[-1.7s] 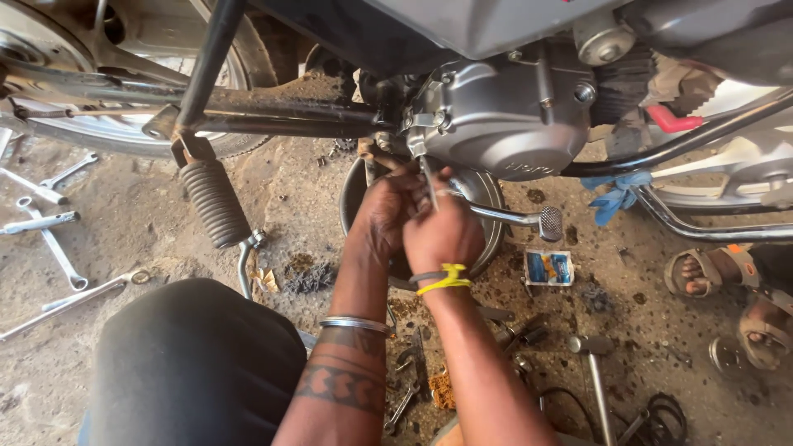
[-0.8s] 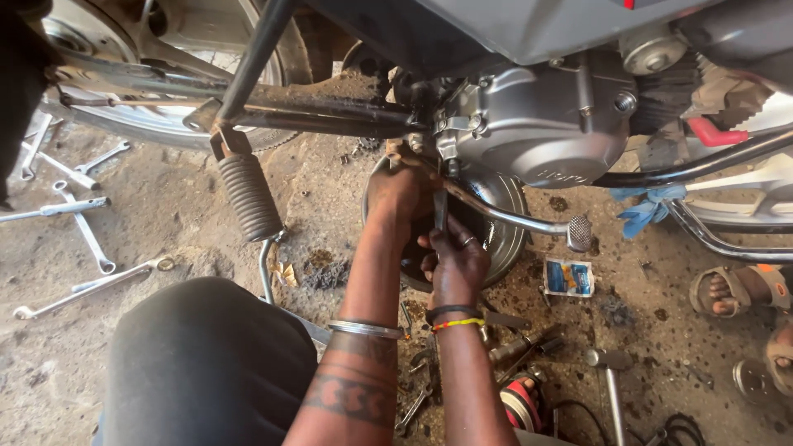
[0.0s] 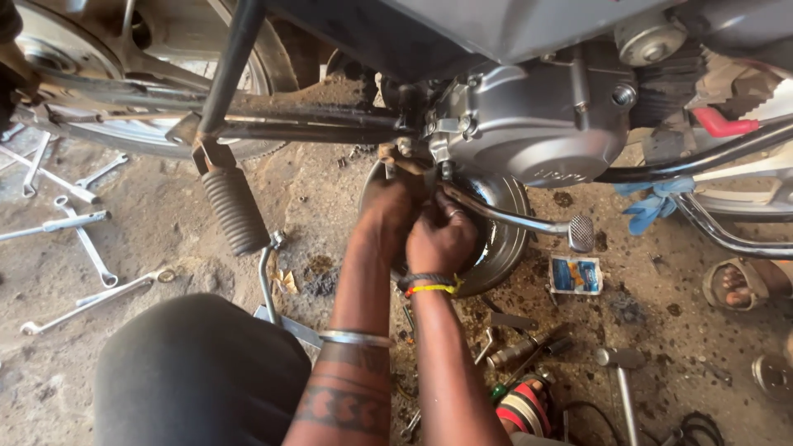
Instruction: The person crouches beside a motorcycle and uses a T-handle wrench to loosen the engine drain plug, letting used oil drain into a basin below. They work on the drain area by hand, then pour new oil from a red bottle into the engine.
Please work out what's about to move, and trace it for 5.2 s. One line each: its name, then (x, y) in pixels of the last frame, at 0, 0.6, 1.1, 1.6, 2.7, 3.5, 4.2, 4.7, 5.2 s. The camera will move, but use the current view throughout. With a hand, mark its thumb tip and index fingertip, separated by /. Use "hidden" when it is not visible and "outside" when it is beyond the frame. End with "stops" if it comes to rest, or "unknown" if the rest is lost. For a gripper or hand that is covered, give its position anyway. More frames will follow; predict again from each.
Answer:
flat metal wrench: (434, 192) (436, 186) (444, 187) (427, 347) (432, 373) stops
left hand: (424, 175)/(426, 173) (426, 186)/(431, 178) (434, 194)/(445, 184) (450, 172)/(465, 178) (431, 189)/(434, 175) (459, 199)/(431, 133) (430, 154)/(439, 148) (438, 150)/(467, 129) (445, 128)/(471, 125)
right hand: (434, 203)/(441, 191) (434, 209)/(441, 189) (448, 211)/(456, 196) (433, 364)/(432, 366) (444, 345)/(443, 343) (435, 371)/(430, 365) (429, 366)/(426, 360) (435, 364)/(431, 358) (436, 364)/(433, 359)

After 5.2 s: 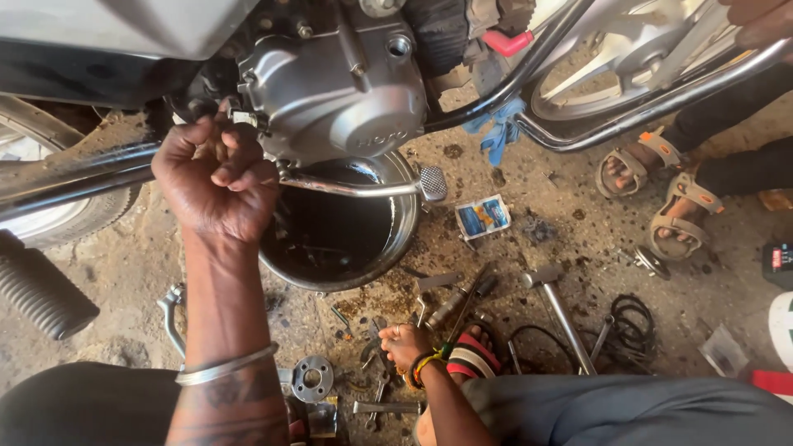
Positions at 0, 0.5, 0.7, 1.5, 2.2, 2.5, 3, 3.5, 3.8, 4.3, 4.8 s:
orange cleaning rag: hidden hidden hidden hidden (306, 202) hidden hidden hidden (322, 309) (393, 80) (338, 112)
left hand: (208, 122)/(222, 112) (222, 129)/(233, 128) (225, 132)/(232, 127) (255, 163)/(264, 165) (259, 214)/(279, 214) (326, 242)/(320, 226) (355, 234)/(369, 239) (330, 236)/(356, 250) (245, 201)/(250, 188) (162, 214)/(159, 183) (138, 199)/(140, 167)
right hand: (384, 339)/(380, 336) (383, 343)/(380, 338) (385, 341)/(383, 338) (404, 348)/(415, 342) (350, 312)/(331, 294) (334, 299)/(327, 280) (337, 247)/(332, 234) (362, 255)/(348, 260) (313, 283)/(301, 261) (363, 83)/(373, 76) (329, 126)/(323, 98)

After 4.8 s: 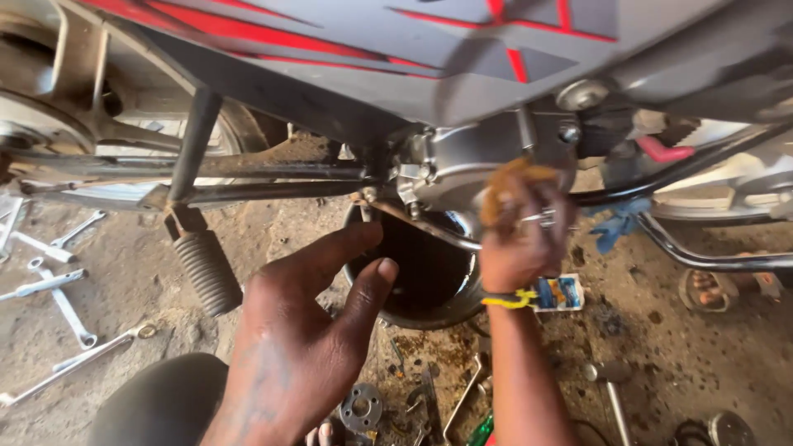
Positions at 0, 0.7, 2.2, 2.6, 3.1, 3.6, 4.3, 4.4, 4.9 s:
orange cleaning rag: (511, 183) (532, 204) outside stops
left hand: (385, 266)/(376, 226) (396, 269)/(390, 236) (353, 201)/(357, 210) (398, 215)/(392, 202) (392, 160)/(375, 159) (358, 105)/(362, 116) (373, 137)/(376, 139) (373, 138)/(375, 137) (372, 123)/(389, 113)
right hand: (500, 196)/(513, 173) (515, 224)/(511, 193) (426, 362)/(423, 349) (427, 327)/(424, 309) (411, 356)/(409, 330) (567, 359)/(556, 309) (625, 421)/(591, 340) (620, 415)/(591, 340) (618, 415)/(584, 336)

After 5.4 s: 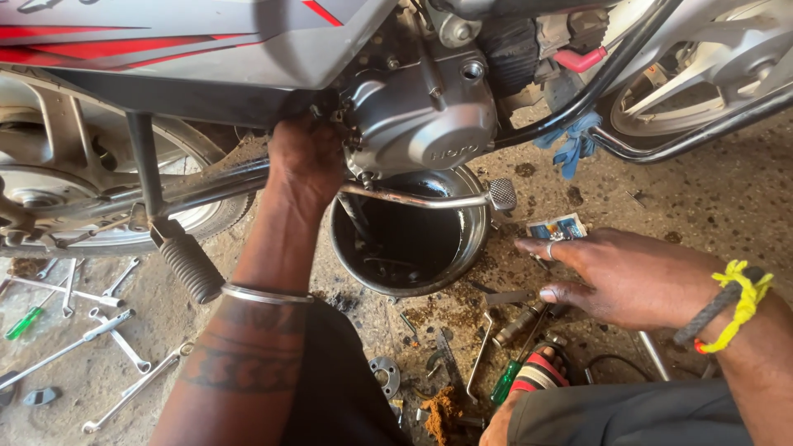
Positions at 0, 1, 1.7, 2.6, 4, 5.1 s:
small red and white tube: hidden hidden hidden (738, 54) (506, 184) (397, 221)
left hand: (310, 104)/(316, 92) (305, 145)/(303, 144) (312, 135)/(309, 128) (294, 120)/(296, 121) (297, 113)/(325, 104) (356, 225)/(364, 203)
right hand: (540, 298)/(519, 244) (540, 305)/(518, 243) (523, 306)/(496, 245) (714, 110)/(720, 26) (494, 197)/(479, 197) (395, 225)/(389, 225)

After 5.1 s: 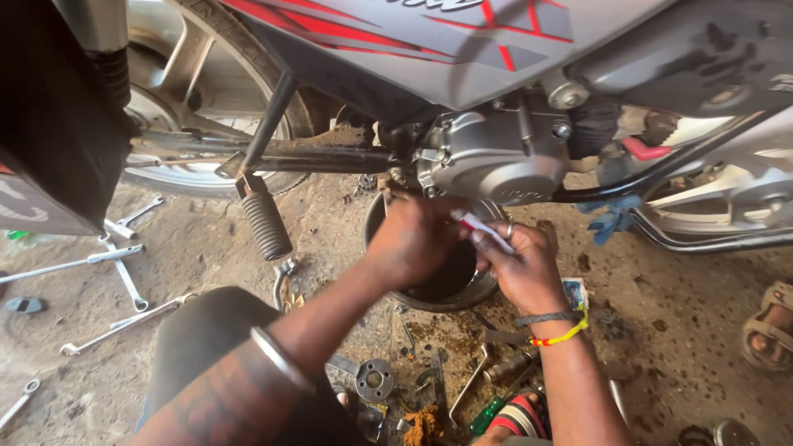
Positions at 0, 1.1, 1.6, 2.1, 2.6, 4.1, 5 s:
small red and white tube: (483, 232) (470, 246) (455, 240) (467, 232) (483, 245) (443, 179) (442, 180)
left hand: (448, 224)/(460, 207) (446, 205)/(438, 242) (439, 209)/(436, 243) (449, 202)/(452, 226) (458, 207)/(454, 225) (441, 167)/(439, 175) (442, 167)/(438, 176)
right hand: (478, 234)/(468, 233) (467, 248)/(463, 231) (473, 247)/(464, 227) (479, 244)/(476, 222) (475, 245)/(476, 231) (447, 170)/(442, 170) (447, 173)/(444, 171)

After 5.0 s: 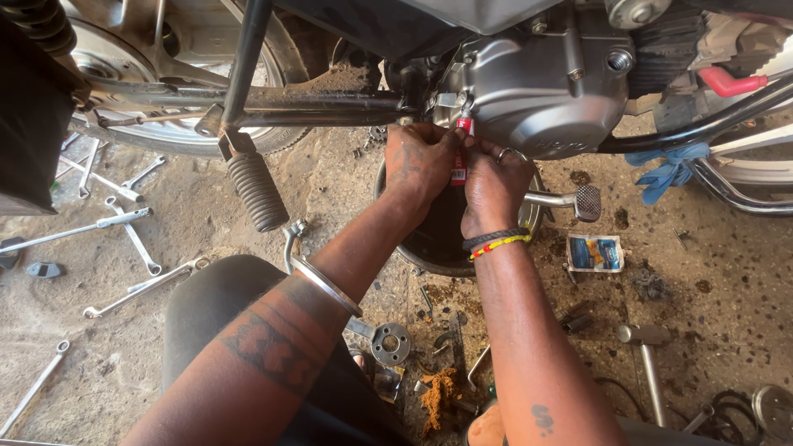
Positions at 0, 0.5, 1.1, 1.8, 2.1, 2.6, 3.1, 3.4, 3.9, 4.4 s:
small red and white tube: (461, 149) (461, 148) (465, 143) (476, 156) (501, 185) (509, 196) (425, 169) (421, 138) (417, 129) (408, 124)
left hand: (462, 132)/(456, 143) (461, 129)/(455, 143) (464, 122)/(462, 142) (488, 160)/(478, 163) (503, 194)/(496, 195) (508, 210)/(498, 201) (436, 180)/(411, 194) (430, 147)/(415, 155) (427, 136)/(413, 144) (417, 129)/(401, 139)
right hand: (467, 139)/(463, 136) (466, 140)/(465, 136) (471, 135)/(470, 131) (485, 168)/(489, 157) (498, 211)/(529, 162) (502, 222)/(530, 171) (472, 181)/(487, 104) (472, 154)/(473, 73) (462, 163)/(476, 83) (462, 139)/(466, 83)

